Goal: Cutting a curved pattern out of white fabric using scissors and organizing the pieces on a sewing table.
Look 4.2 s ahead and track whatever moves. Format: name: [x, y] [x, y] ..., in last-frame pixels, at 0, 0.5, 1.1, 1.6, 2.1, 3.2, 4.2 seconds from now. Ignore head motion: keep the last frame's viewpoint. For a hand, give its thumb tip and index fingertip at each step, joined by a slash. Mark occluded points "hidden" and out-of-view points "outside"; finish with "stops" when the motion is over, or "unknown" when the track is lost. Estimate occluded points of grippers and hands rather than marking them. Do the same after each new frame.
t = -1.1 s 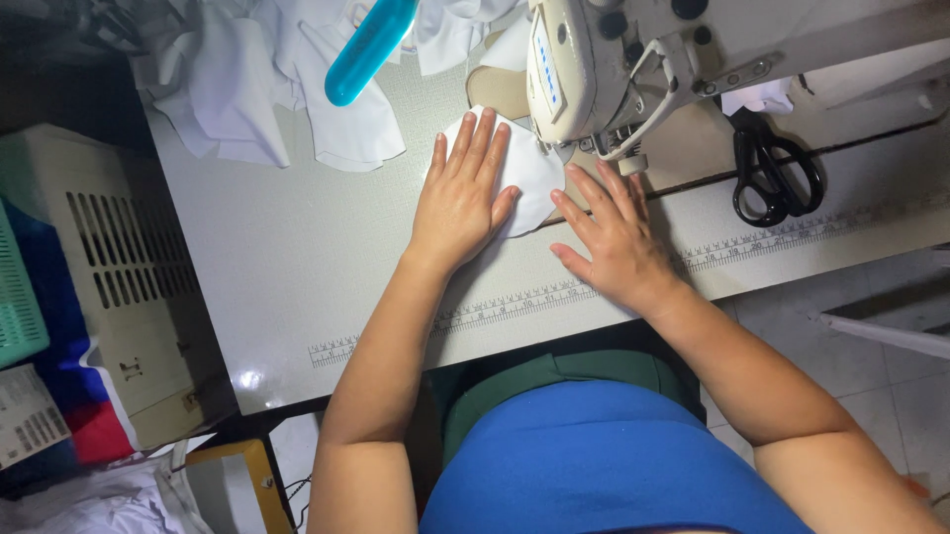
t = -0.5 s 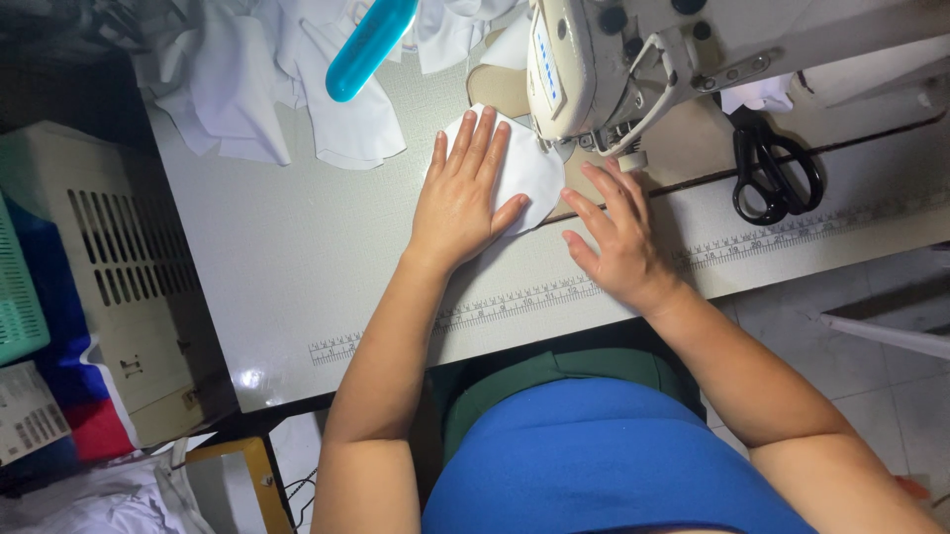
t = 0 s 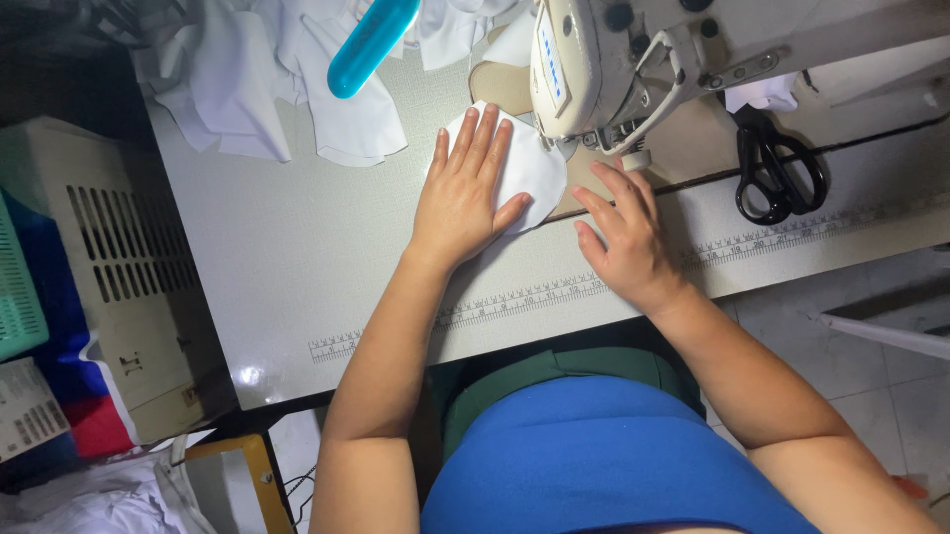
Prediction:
left hand: [531, 195]/[508, 123] [529, 193]/[503, 122] [528, 182]/[516, 124] [510, 177]/[501, 119] [508, 176]/[519, 124] [503, 175]/[520, 139] [513, 172]/[515, 127]
right hand: [578, 221]/[574, 189] [578, 221]/[574, 189] [544, 239]/[544, 193] [564, 211]/[557, 170] [555, 211]/[546, 169] [558, 213]/[545, 173] [565, 207]/[556, 167]

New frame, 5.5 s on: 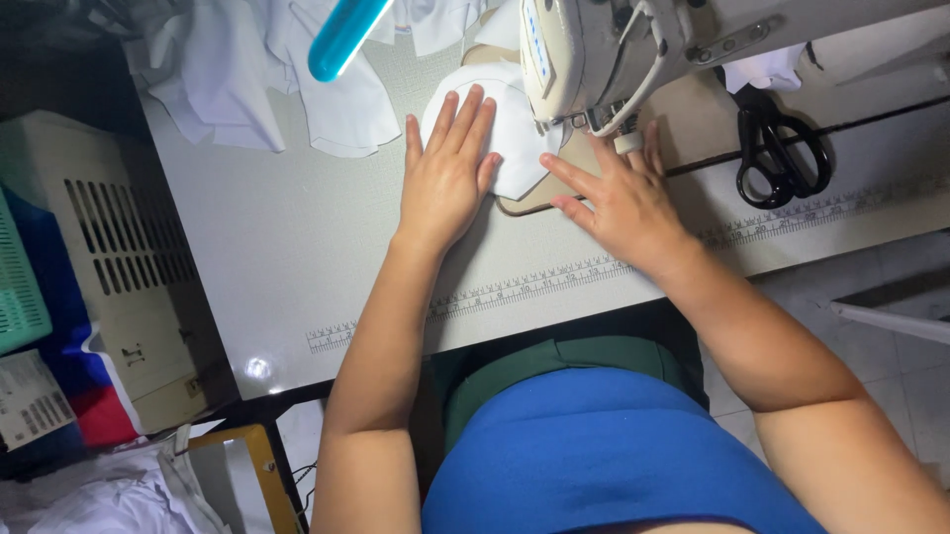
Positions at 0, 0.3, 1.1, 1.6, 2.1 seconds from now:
left hand: [495, 158]/[489, 102] [500, 167]/[477, 113] [501, 169]/[504, 125] [517, 177]/[498, 135] [502, 157]/[508, 121]
right hand: [552, 201]/[541, 158] [556, 189]/[547, 147] [561, 192]/[548, 151] [552, 195]/[542, 155] [559, 180]/[551, 133]

